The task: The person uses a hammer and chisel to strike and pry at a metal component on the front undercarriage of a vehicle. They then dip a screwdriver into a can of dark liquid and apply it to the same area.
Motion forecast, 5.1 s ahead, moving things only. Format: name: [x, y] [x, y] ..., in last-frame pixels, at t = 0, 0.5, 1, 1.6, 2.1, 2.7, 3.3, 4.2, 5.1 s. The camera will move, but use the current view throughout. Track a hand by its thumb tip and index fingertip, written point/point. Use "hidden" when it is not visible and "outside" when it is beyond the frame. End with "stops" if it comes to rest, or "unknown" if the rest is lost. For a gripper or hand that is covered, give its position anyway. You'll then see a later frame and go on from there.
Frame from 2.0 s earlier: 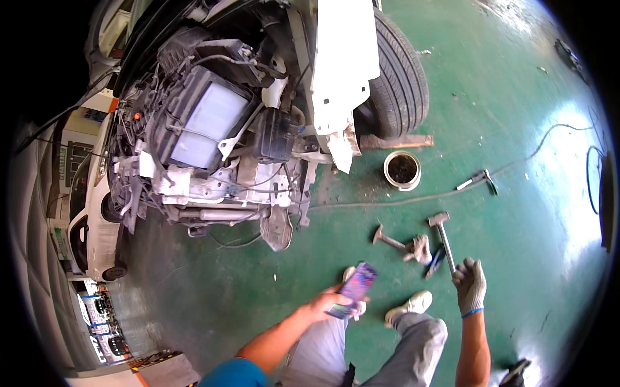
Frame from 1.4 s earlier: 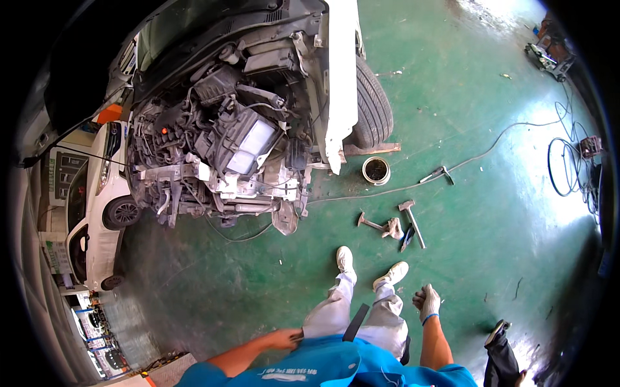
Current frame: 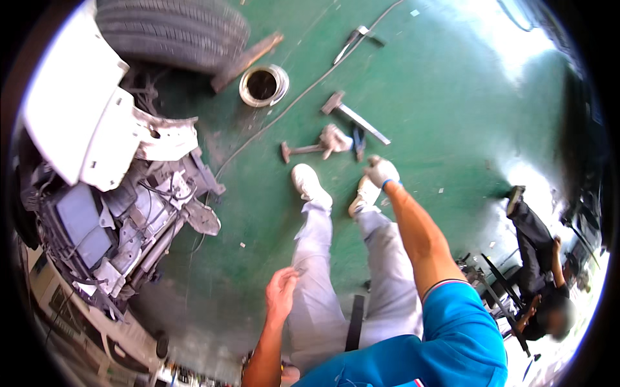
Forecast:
left hand: [293, 279]/[292, 270] [284, 246]/[281, 238] [323, 223]/[316, 208] [305, 236]/[298, 222] [289, 250]/[285, 242] [288, 246]/[296, 245] [303, 236]/[308, 223] [284, 223]/[289, 203] [260, 212]/[278, 191]
right hand: [365, 168]/[369, 160] [333, 149]/[337, 149] [330, 213]/[327, 219] [314, 248]/[309, 227] [293, 235]/[290, 229] [296, 245]/[292, 239] [282, 252]/[278, 249] [290, 277]/[292, 274] [279, 287]/[278, 283]

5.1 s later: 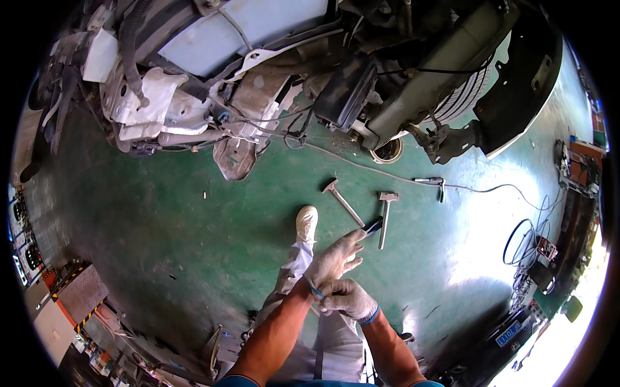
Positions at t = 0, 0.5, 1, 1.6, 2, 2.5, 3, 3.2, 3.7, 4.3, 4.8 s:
sledgehammer with a block head and steel handle: [386, 215] [386, 215] [386, 215] [386, 215] [387, 210] [434, 269] [527, 268] [544, 252] [582, 169] hidden hidden
chisel-headed hammer with a steel handle: [342, 201] [342, 201] [342, 201] [342, 201] [344, 201] [351, 282] [434, 310] [428, 268] [375, 177] [366, 163] [374, 150]
left hand: [345, 238]/[359, 235] [333, 223]/[347, 231] [330, 239]/[337, 248] [337, 238]/[334, 242] [341, 200]/[332, 204] [347, 269]/[343, 273] [446, 278]/[448, 273] [438, 237]/[441, 236] [388, 191]/[368, 197] [377, 172]/[361, 174] [382, 155]/[372, 155]
right hand: [322, 304]/[317, 299] [320, 289]/[315, 286] [321, 291]/[317, 290] [375, 261]/[378, 256] [376, 238]/[379, 237] [417, 305]/[418, 302] [503, 287]/[506, 282] [521, 276]/[524, 269] [563, 219]/[566, 206] [588, 154]/[585, 130] [573, 120]/[559, 98]

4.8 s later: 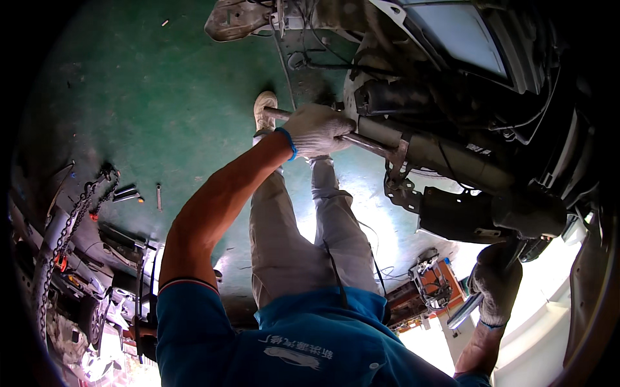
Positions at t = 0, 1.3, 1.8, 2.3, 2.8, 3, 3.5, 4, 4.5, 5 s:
sledgehammer with a block head and steel handle: [518, 242] [496, 177] [467, 154] [463, 154] [589, 237] [417, 230] [518, 141] [480, 154] [475, 163] [477, 172]
left hand: [346, 141]/[340, 134] [349, 129]/[353, 127] [350, 130]/[350, 125] [349, 136]/[353, 131] [351, 134]/[354, 132] [359, 132]/[359, 131] [339, 139]/[343, 136] [336, 138]/[340, 135] [338, 133]/[342, 130] [335, 153]/[328, 141]
right hand: [479, 267]/[484, 252] [470, 222]/[476, 201] [475, 191]/[476, 159] [470, 194]/[469, 157] [503, 161]/[511, 130] [439, 223]/[441, 203] [494, 198]/[504, 179] [468, 206]/[477, 184] [460, 211]/[468, 203] [458, 219]/[467, 201]

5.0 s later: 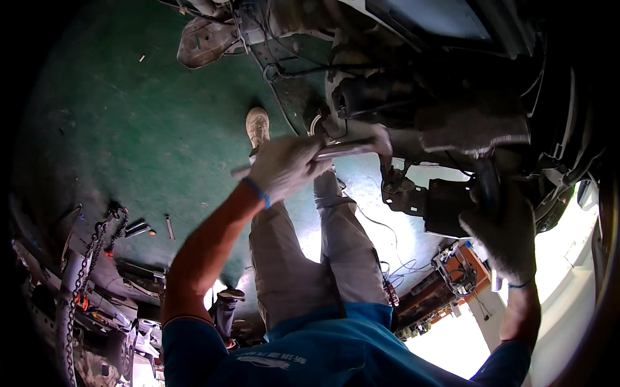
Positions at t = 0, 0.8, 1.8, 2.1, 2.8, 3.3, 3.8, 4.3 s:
sledgehammer with a block head and steel handle: [482, 160] [282, 294] [437, 252] [435, 244] [424, 260] [419, 264] stops
chisel-headed hammer with a steel handle: [331, 151] [299, 221] [520, 238] [524, 221] [446, 191] [438, 200] stops
left hand: [327, 164]/[317, 151] [298, 292]/[297, 278] [409, 201]/[412, 210] [403, 198]/[408, 208] [413, 214]/[415, 224] [416, 217]/[407, 229] stops
right hand: [466, 218]/[475, 196] [293, 254]/[286, 251] [507, 254]/[501, 243] [510, 251]/[515, 204] [464, 247]/[466, 244] [463, 261]/[460, 257] [457, 261]/[454, 256] [454, 267]/[453, 260]

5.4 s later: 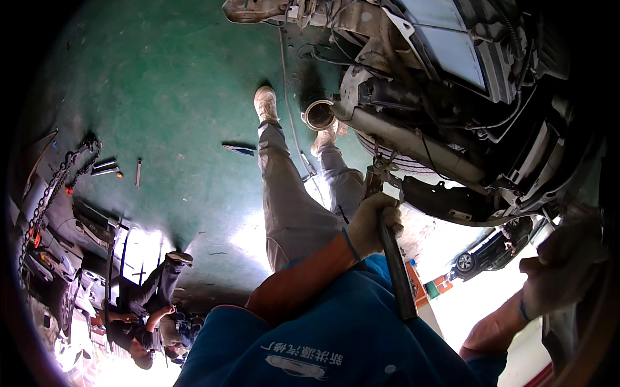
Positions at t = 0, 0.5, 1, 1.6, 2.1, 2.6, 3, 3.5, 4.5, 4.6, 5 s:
sledgehammer with a block head and steel handle: [387, 237] [387, 242] [389, 241] [391, 241] [391, 247] [395, 239] [400, 240] [398, 239] [398, 238] [398, 238] [379, 240]
chisel-headed hammer with a steel handle: hidden [473, 174] [423, 174] [429, 168] [435, 164] [436, 173] [418, 175] [424, 166] [437, 144] [511, 120] [444, 145]
left hand: [396, 199]/[385, 206] [394, 205]/[392, 212] [395, 201]/[386, 210] [397, 203]/[389, 211] [397, 209]/[393, 216] [402, 200]/[396, 211] [406, 199]/[403, 209] [404, 199]/[401, 208] [403, 201]/[404, 210] [404, 200]/[405, 209] [385, 201]/[386, 209]
right hand: [488, 236]/[497, 196] [456, 232]/[462, 223] [437, 235]/[438, 230] [514, 226]/[521, 206] [449, 224]/[448, 221] [438, 222]/[443, 225] [432, 233]/[434, 232] [579, 254]/[569, 213] [451, 222]/[452, 215] [459, 214]/[459, 205] [450, 226]/[452, 220]

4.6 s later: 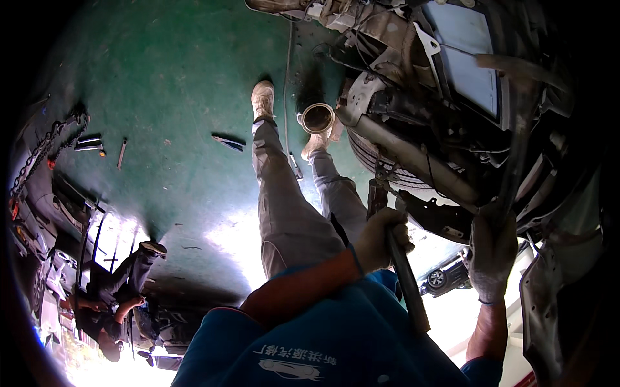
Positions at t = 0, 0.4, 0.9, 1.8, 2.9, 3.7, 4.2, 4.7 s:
sledgehammer with a block head and steel handle: [395, 249] [374, 249] [377, 253] [339, 242] [227, 120] [242, 94] [247, 109] [247, 109]
chisel-headed hammer with a steel handle: [516, 145] [451, 161] [404, 193] [476, 227] [277, 235] [278, 133] [295, 143] [328, 163]
left hand: [402, 212]/[402, 221] [382, 211]/[382, 219] [387, 217]/[383, 227] [347, 206]/[344, 213] [235, 130]/[228, 129] [243, 101]/[237, 92] [334, 155]/[334, 153] [416, 193]/[427, 194]
right hand: [458, 229]/[459, 221] [449, 240]/[452, 234] [412, 249]/[413, 246] [423, 271]/[426, 270] [270, 238]/[274, 242] [272, 133]/[276, 131] [287, 141]/[294, 142] [319, 161]/[329, 167]

